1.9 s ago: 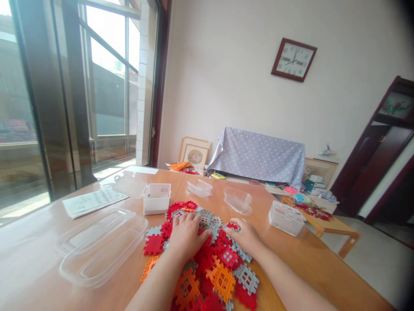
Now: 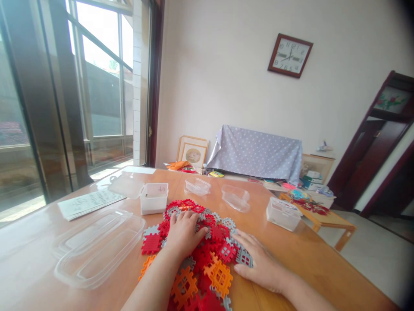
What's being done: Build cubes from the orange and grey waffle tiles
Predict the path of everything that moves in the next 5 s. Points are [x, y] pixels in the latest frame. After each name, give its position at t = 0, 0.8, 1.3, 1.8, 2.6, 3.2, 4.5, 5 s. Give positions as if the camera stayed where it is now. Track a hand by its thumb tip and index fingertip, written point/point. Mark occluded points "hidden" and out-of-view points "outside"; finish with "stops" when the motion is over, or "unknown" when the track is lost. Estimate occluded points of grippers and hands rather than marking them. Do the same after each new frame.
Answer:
pile of red, orange and grey waffle tiles: [197, 257] [195, 259] [195, 251] [194, 245] [197, 250] [199, 245] stops
left hand: [206, 228]/[201, 218] [205, 225]/[200, 217] [203, 221]/[199, 221] [199, 219]/[200, 223] [207, 222]/[203, 219] [212, 227]/[206, 221] [208, 224]/[196, 204] [207, 229]/[202, 216]
right hand: [239, 270]/[233, 237] [229, 216]/[227, 206] outside/[184, 297] [210, 259]/[201, 256] [227, 221]/[227, 209] [235, 260]/[230, 236] [215, 198]/[212, 201] [240, 208]/[239, 212]

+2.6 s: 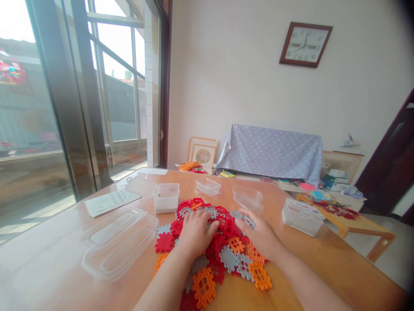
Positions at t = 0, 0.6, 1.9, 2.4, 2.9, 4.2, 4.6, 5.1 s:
pile of red, orange and grey waffle tiles: [208, 251] [210, 245] [209, 240] [210, 243] [210, 244] [211, 248] stops
left hand: [218, 223]/[214, 219] [224, 228]/[217, 221] [219, 224]/[207, 204] [218, 230]/[213, 217] [217, 230]/[213, 217] [219, 230]/[209, 208] [214, 226]/[212, 216] [214, 226]/[212, 216]
right hand: [239, 223]/[238, 210] [248, 264]/[243, 238] [225, 198]/[222, 202] [252, 209]/[251, 213] [244, 227]/[247, 215] [231, 195]/[229, 195] [238, 199]/[234, 198] [241, 223]/[231, 216]

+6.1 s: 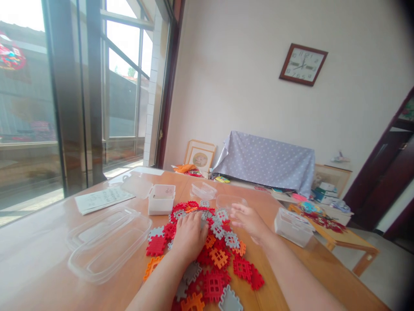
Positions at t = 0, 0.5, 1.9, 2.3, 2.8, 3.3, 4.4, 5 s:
pile of red, orange and grey waffle tiles: [203, 256] [202, 257] [198, 261] [193, 257] [191, 257] [190, 258] [192, 255] [197, 247]
solid grey waffle tile: [230, 301] [230, 301] [245, 283] [244, 276] [227, 228] hidden hidden hidden
left hand: [206, 226]/[204, 215] [211, 232]/[207, 226] [207, 230]/[205, 220] [206, 231]/[204, 223] [201, 218]/[200, 214] [197, 213]/[199, 215] [183, 202]/[186, 208] [184, 205]/[185, 212]
right hand: [232, 211]/[230, 206] [236, 253]/[232, 234] [243, 285]/[238, 260] [246, 276]/[239, 256] [227, 231]/[227, 216] [203, 261]/[202, 254] [208, 231]/[209, 218] [175, 306]/[171, 268]

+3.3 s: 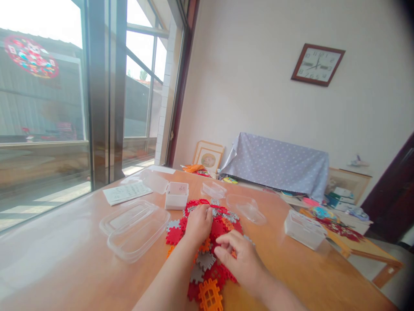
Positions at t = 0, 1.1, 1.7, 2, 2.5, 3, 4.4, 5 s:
pile of red, orange and grey waffle tiles: [207, 246] [208, 244] [212, 238] [211, 239] [211, 233] [209, 235] [214, 232] [212, 232]
left hand: [211, 208]/[213, 211] [200, 197]/[201, 203] [200, 200]/[199, 207] [201, 200]/[201, 208] [202, 202]/[202, 211] [203, 202]/[203, 211] [216, 214]/[211, 214] [208, 208]/[208, 215]
right hand: [220, 249]/[218, 244] [223, 223]/[223, 212] [196, 285]/[191, 254] [203, 265]/[198, 246] [204, 267]/[197, 245] [211, 228]/[205, 218] [231, 263]/[227, 253] [241, 224]/[237, 221]

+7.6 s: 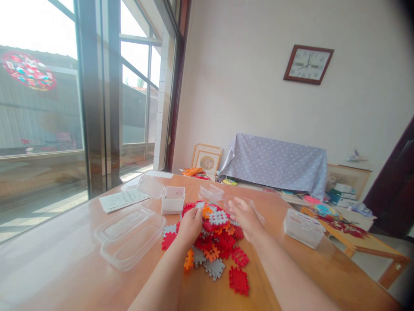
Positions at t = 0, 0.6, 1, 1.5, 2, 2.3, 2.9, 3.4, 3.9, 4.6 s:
solid red waffle tile: [239, 280] [239, 280] [239, 263] [232, 212] hidden hidden hidden hidden hidden hidden
left hand: [201, 210]/[201, 219] [205, 211]/[204, 219] [205, 212]/[204, 216] [204, 212]/[203, 216] [204, 212]/[203, 214] [206, 211]/[203, 213] [208, 213]/[204, 213] [218, 220]/[213, 215] [228, 234]/[225, 220] [222, 226]/[221, 219]
right hand: [232, 204]/[232, 201] [243, 297]/[237, 250] [247, 269]/[242, 269] [243, 221]/[240, 221] [242, 258]/[245, 260] [252, 245]/[257, 256] [253, 227]/[250, 227] [248, 235]/[243, 233] [254, 230]/[249, 228] [255, 226]/[253, 236]

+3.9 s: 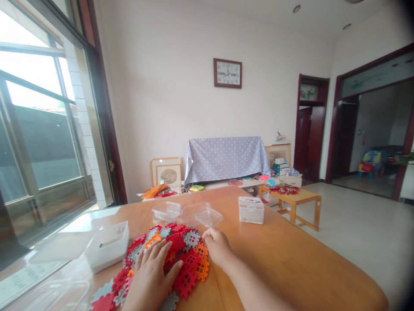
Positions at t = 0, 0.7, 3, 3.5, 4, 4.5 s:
pile of red, orange and grey waffle tiles: [162, 263] [162, 263] [162, 263] [162, 263] [162, 263] [158, 275]
orange waffle tile: [202, 268] [202, 268] [203, 278] [199, 265] [193, 271] [193, 271]
left hand: [177, 261]/[174, 244] [166, 256]/[167, 247] [165, 268]/[162, 248] [161, 264]/[163, 261] [166, 262]/[169, 254] [194, 296]/[186, 261]
right hand: [208, 238]/[204, 239] [208, 235]/[209, 245] [199, 271]/[201, 260] [200, 255]/[199, 250] [207, 247]/[204, 245] [200, 261]/[200, 262]

